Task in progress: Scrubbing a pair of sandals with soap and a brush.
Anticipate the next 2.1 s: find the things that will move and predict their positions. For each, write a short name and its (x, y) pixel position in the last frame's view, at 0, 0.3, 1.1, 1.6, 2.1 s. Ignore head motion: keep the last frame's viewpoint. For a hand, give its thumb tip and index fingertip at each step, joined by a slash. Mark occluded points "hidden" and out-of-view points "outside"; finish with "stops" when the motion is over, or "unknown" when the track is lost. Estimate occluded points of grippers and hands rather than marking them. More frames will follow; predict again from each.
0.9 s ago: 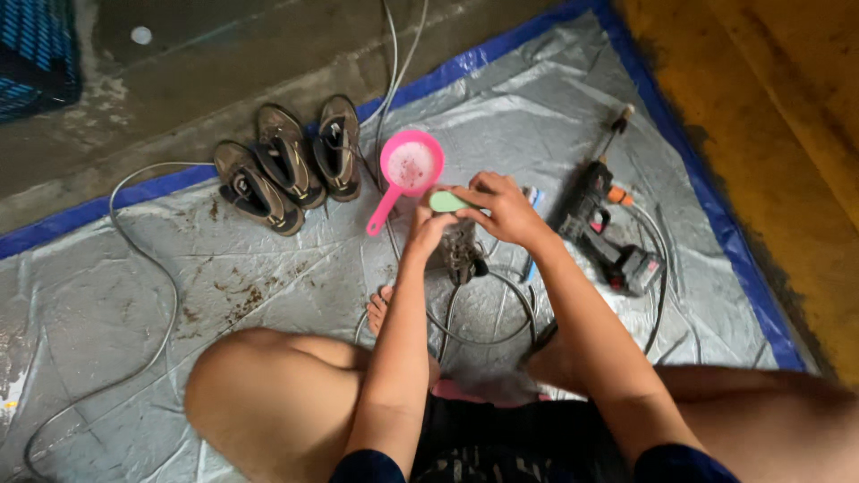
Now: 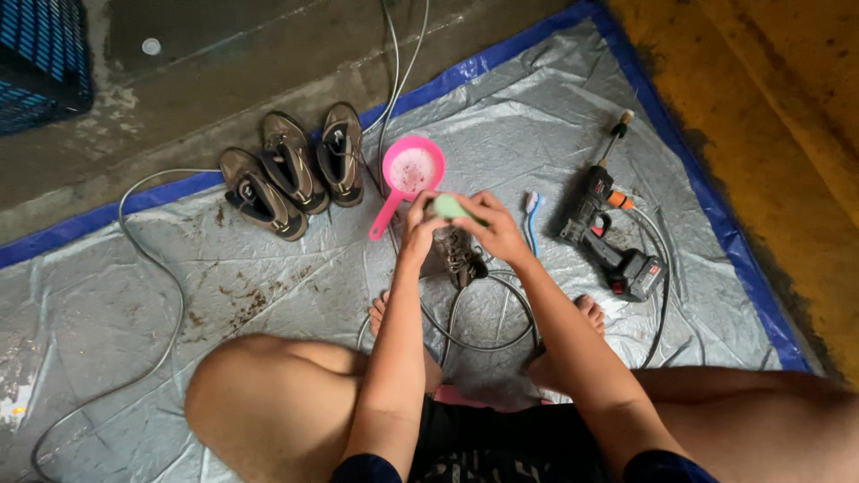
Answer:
green scrub brush: (450, 207) (475, 202) (450, 209) (460, 209) (484, 195)
brown hiking shoe: (455, 251) (457, 245) (465, 243) (466, 242) (466, 231)
left hand: (457, 224)/(453, 195) (455, 233)/(455, 206) (473, 230)/(472, 199) (463, 236)/(464, 200) (456, 234)/(461, 199)
right hand: (451, 224)/(451, 198) (473, 216)/(474, 193) (450, 225)/(449, 200) (461, 225)/(460, 200) (477, 207)/(484, 187)

